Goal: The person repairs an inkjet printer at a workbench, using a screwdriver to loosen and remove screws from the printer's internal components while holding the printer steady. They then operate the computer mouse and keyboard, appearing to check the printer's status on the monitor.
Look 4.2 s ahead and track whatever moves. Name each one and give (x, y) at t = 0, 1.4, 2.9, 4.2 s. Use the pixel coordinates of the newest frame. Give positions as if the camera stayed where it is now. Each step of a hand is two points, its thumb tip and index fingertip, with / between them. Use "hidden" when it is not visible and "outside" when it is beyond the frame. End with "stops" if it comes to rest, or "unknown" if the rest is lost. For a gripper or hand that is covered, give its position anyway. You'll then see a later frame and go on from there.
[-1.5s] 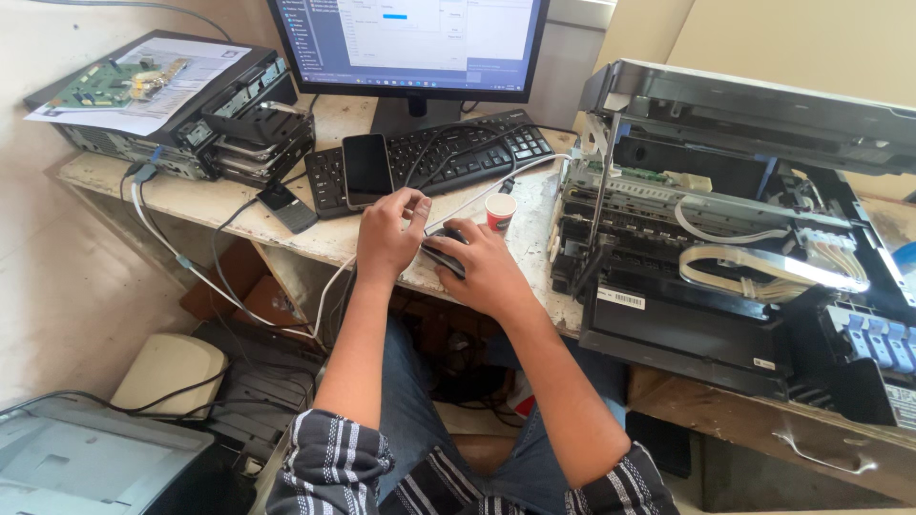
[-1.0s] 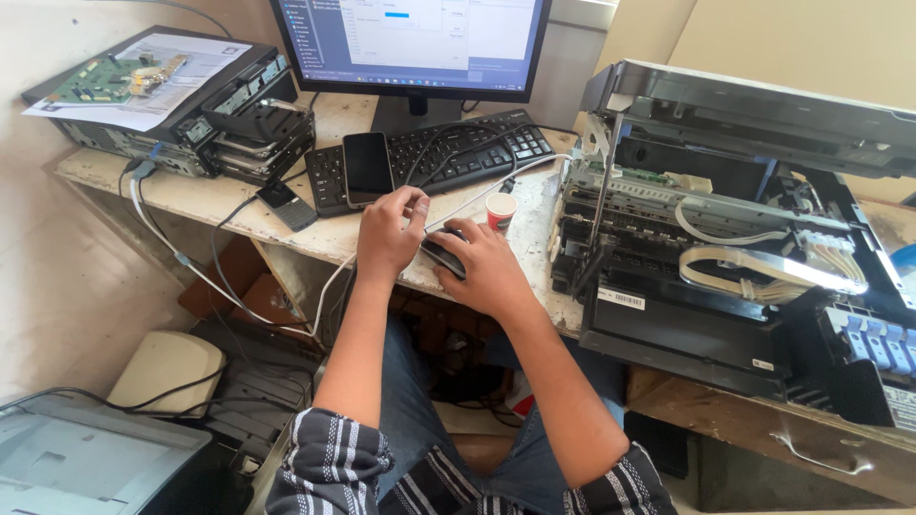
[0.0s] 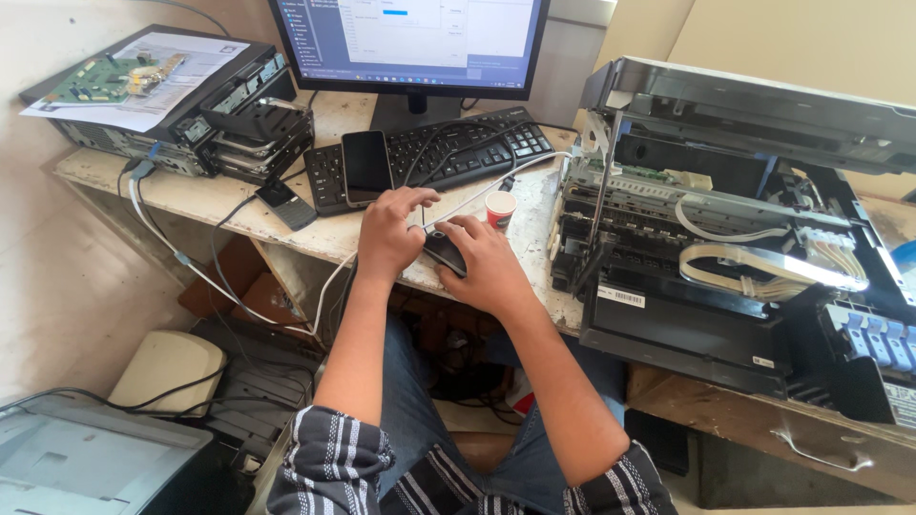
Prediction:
left hand: (410, 226)/(434, 199) (440, 209)/(438, 188) stops
right hand: (441, 273)/(436, 225) (441, 272)/(435, 240) stops

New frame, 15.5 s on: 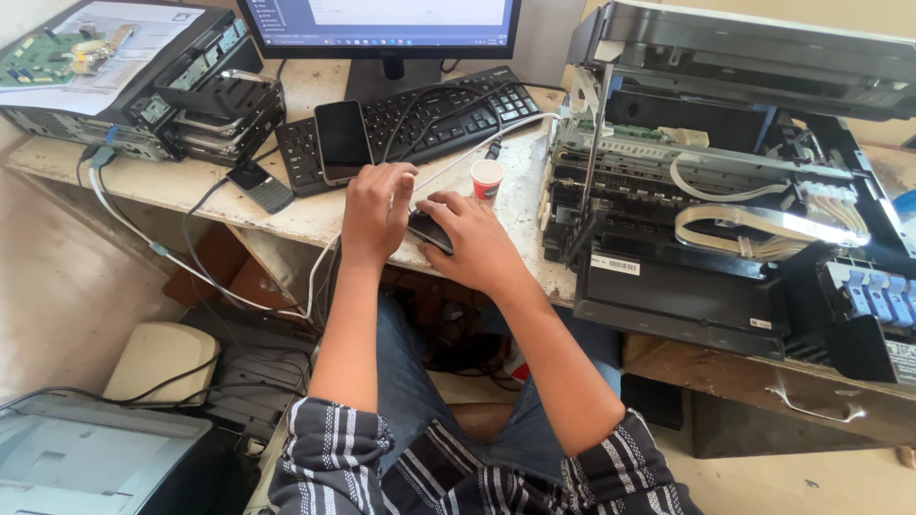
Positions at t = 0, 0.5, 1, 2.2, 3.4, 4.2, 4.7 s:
left hand: (412, 173)/(414, 176) (417, 173)/(414, 173) (418, 176)/(415, 171) (412, 184)/(414, 173) (413, 182)/(417, 169) (403, 192)/(401, 188) (642, 415)/(647, 380)
right hand: (425, 250)/(420, 205) (426, 251)/(422, 204) (423, 252)/(419, 205) (419, 253)/(418, 183) (426, 250)/(424, 182) (499, 459)/(500, 449) (448, 361)/(452, 338)

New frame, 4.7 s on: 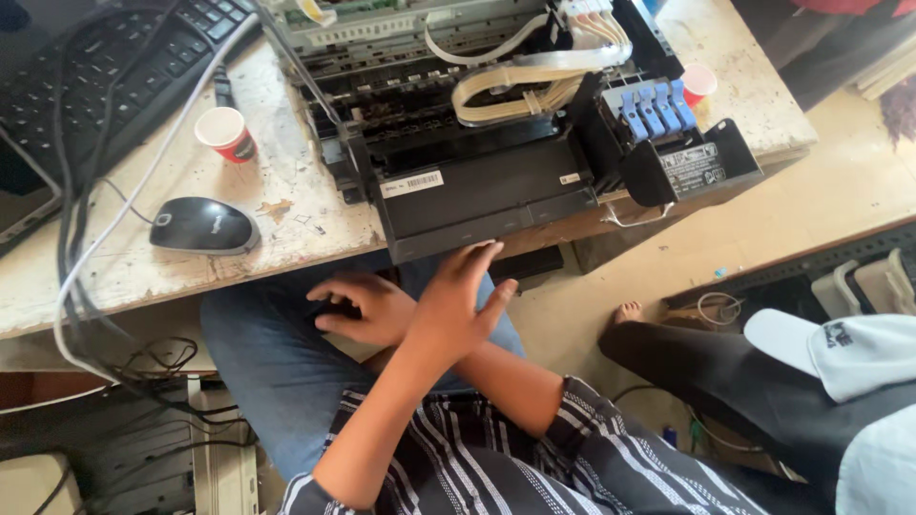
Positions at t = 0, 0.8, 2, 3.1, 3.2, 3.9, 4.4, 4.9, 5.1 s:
left hand: (513, 292)/(506, 259) (164, 256)/(190, 192) (78, 197)/(140, 150) (66, 198)/(145, 147) (65, 198)/(145, 146) (60, 202)/(143, 151) (54, 208)/(144, 153) (50, 210)/(141, 158) (49, 209)/(139, 159)
right hand: (328, 328)/(321, 303) (299, 300)/(297, 287) (219, 183)/(185, 172) (260, 172)/(223, 181) (260, 166)/(222, 167) (275, 90)/(209, 103) (314, 62)/(210, 78) (312, 67)/(201, 97) (249, 131)/(185, 140)

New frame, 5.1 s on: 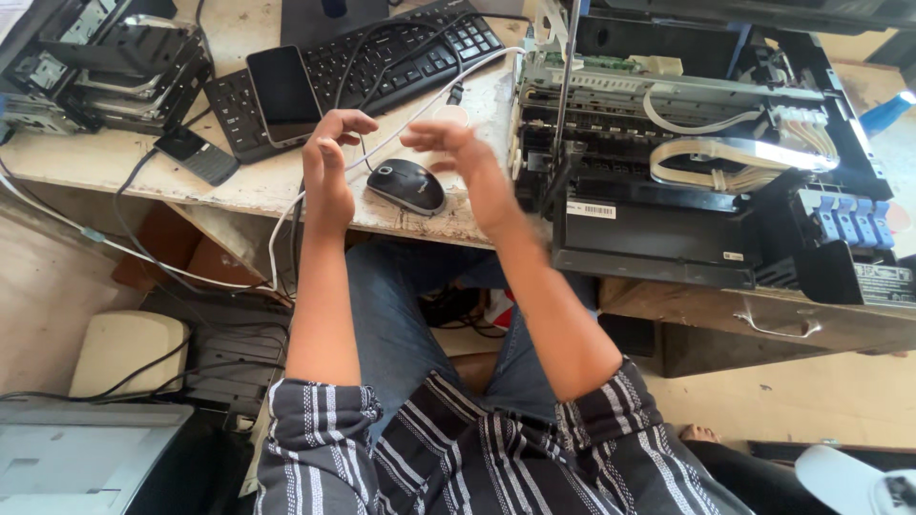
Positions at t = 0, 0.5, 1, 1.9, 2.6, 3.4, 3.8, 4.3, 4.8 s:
left hand: (319, 139)/(371, 128) (324, 137)/(370, 129) (329, 134)/(372, 127) (341, 123)/(380, 120) (348, 116)/(375, 125) (312, 127)/(357, 130) (314, 129)/(354, 131) (326, 131)/(358, 132) (331, 129)/(358, 132)
right hand: (466, 132)/(410, 126) (382, 200)/(386, 157) (387, 217)/(385, 163) (399, 212)/(391, 158) (394, 216)/(387, 159) (375, 215)/(383, 158) (371, 219)/(379, 163) stops

